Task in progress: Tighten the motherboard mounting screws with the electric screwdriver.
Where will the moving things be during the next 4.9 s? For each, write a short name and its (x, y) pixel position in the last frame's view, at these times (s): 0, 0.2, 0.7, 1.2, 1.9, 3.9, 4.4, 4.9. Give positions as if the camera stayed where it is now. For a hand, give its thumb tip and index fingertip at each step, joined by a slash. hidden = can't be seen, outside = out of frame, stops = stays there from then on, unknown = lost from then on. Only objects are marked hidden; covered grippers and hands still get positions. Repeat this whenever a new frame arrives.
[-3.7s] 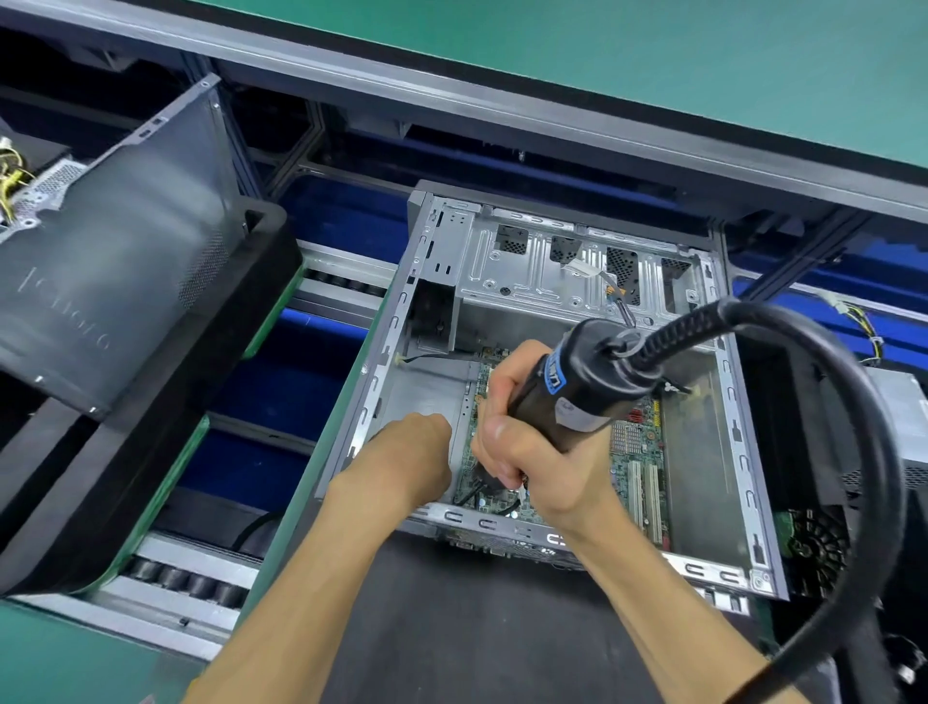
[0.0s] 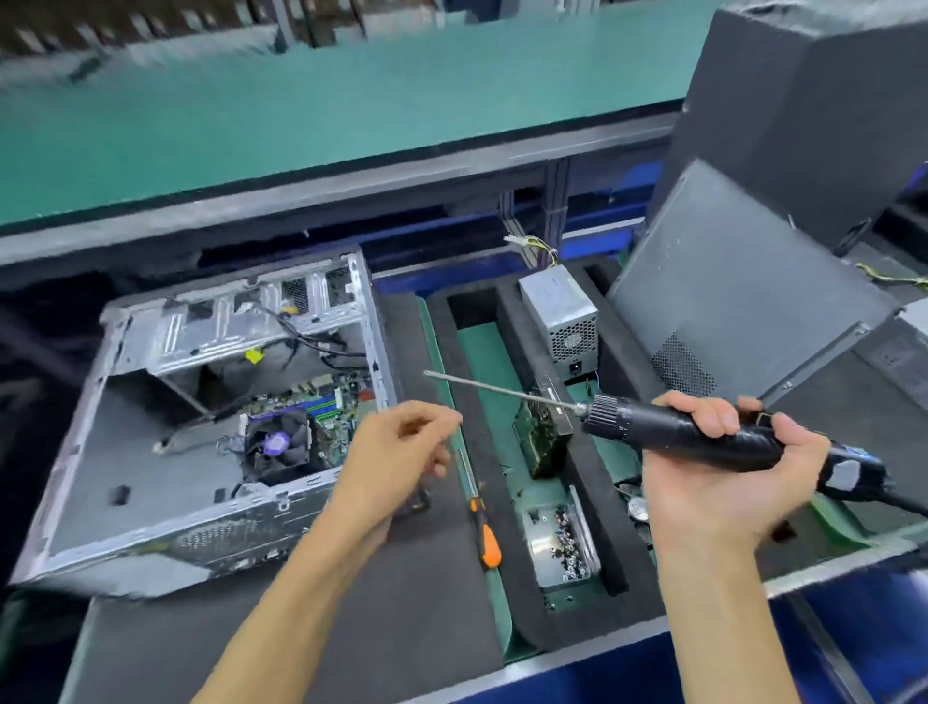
black electric screwdriver: (696, 435) (602, 399) (429, 357) (395, 335) (375, 328) hidden hidden (339, 344)
small silver screw: hidden hidden (207, 363) (172, 349) (174, 352) (198, 362) (209, 361) (228, 428)
left hand: (450, 421)/(462, 431) (348, 402)/(355, 398) (208, 366)/(213, 358) (171, 354)/(176, 349) (170, 345)/(175, 346) (177, 360)/(213, 358) (195, 363)/(225, 358) (271, 447)/(280, 428)
right hand: (768, 420)/(747, 417) (669, 367)/(650, 362) (464, 316)/(459, 316) (426, 292)/(422, 296) (404, 285)/(398, 288) unknown

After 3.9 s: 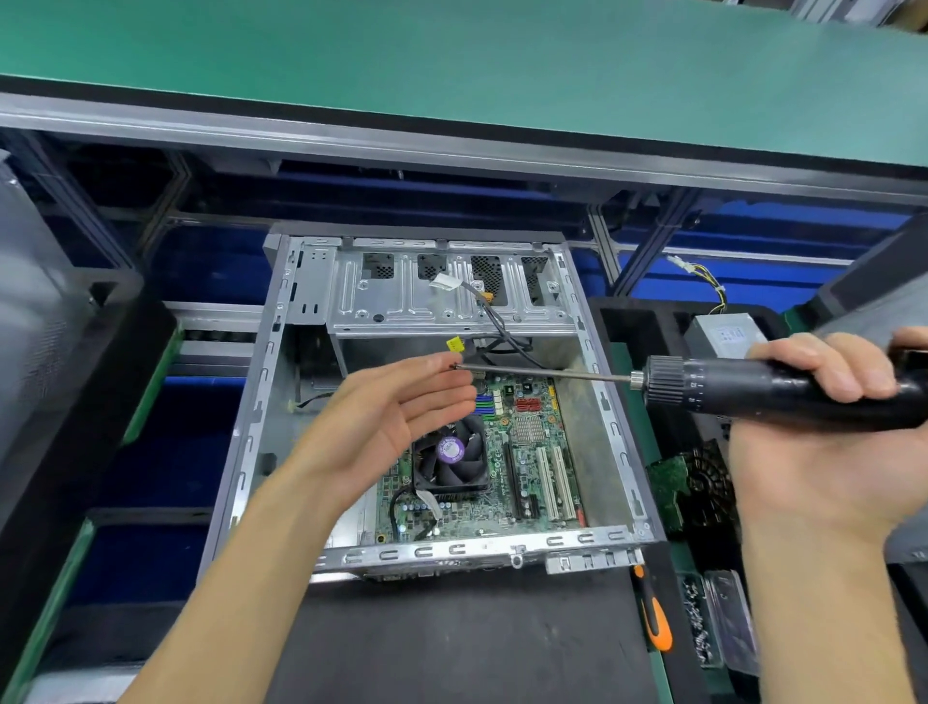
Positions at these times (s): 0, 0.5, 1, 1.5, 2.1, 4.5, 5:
black electric screwdriver: hidden hidden (716, 426) (665, 432) (658, 431) hidden (834, 396)
small silver screw: (457, 366) (459, 363) (490, 463) (492, 483) (495, 494) hidden (485, 425)
left hand: (446, 362)/(463, 360) (451, 365)/(471, 361) (459, 461)/(464, 437) (456, 468)/(467, 434) (461, 465)/(470, 429) unknown

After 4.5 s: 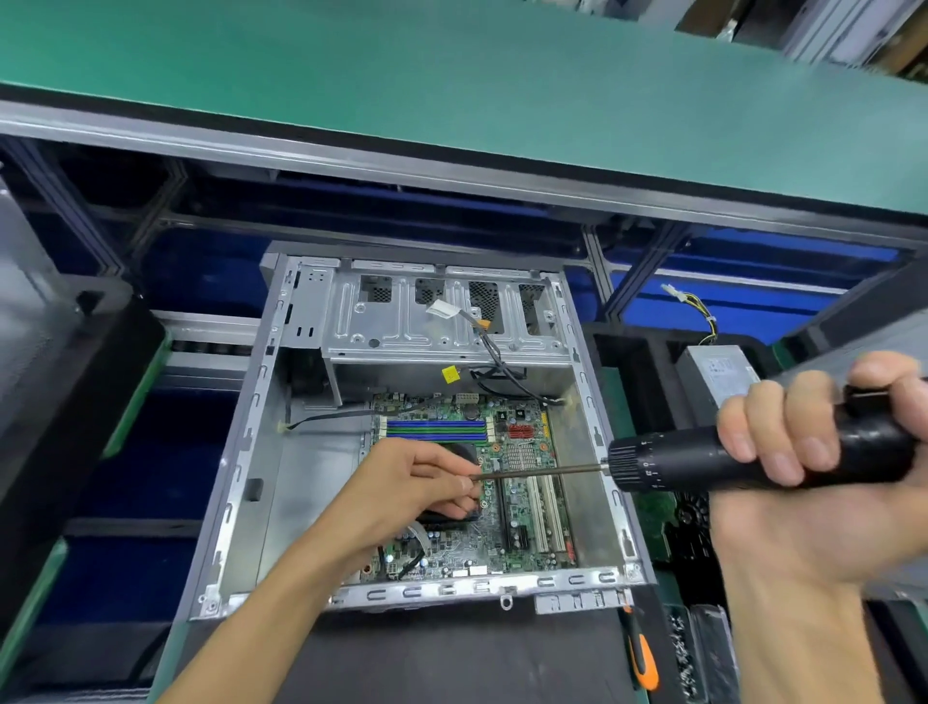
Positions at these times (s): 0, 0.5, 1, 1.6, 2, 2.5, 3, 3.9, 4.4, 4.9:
black electric screwdriver: hidden (830, 461) (832, 461) (834, 461) (836, 460) (701, 465) (685, 471) (674, 481) (669, 479) (661, 476)
small silver screw: hidden (480, 463) (491, 474) (510, 492) (526, 509) (495, 543) (501, 541) (499, 550) stops

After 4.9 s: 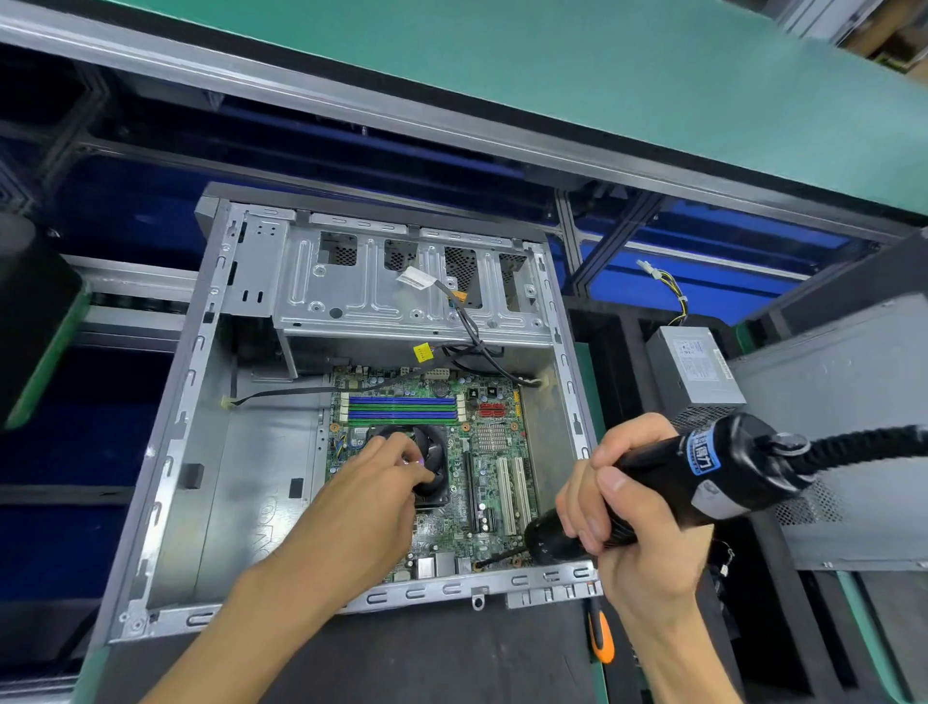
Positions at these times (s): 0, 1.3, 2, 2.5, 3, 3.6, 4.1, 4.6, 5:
black electric screwdriver: (663, 491) (615, 479) (636, 490) (925, 592) hidden hidden hidden hidden hidden
left hand: (412, 480)/(444, 461) (415, 480)/(445, 456) (416, 478)/(443, 457) (458, 470)/(485, 465) unknown
right hand: (591, 473)/(602, 466) (547, 466)/(564, 477) (568, 464)/(551, 438) (890, 527)/(883, 513) unknown

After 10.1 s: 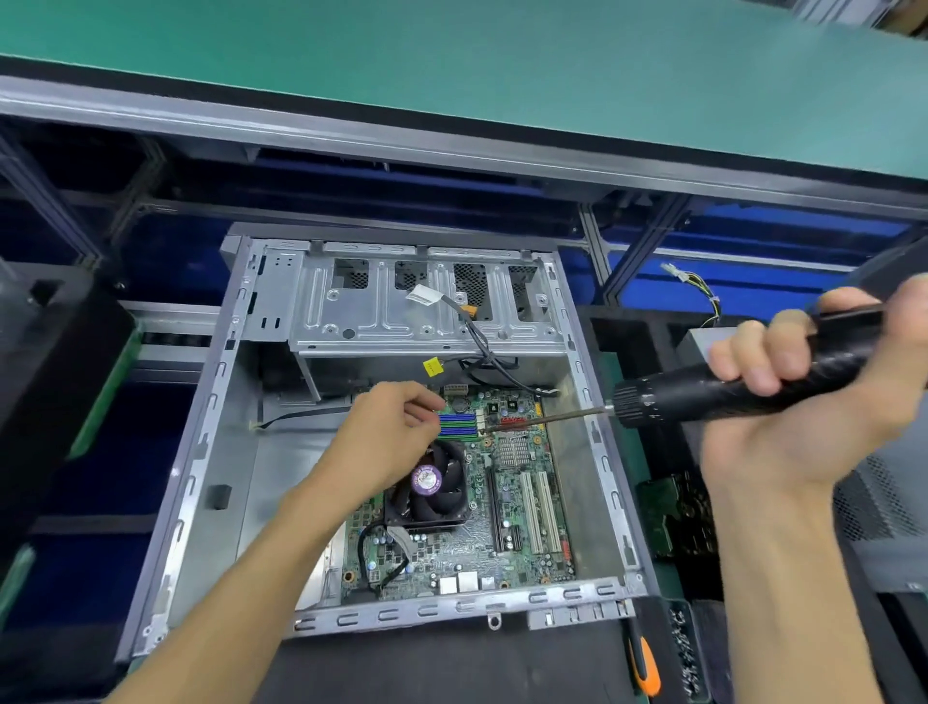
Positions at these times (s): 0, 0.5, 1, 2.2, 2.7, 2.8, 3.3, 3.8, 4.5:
black electric screwdriver: hidden hidden hidden hidden (679, 333) (671, 333) (657, 329) (638, 320) (586, 306)

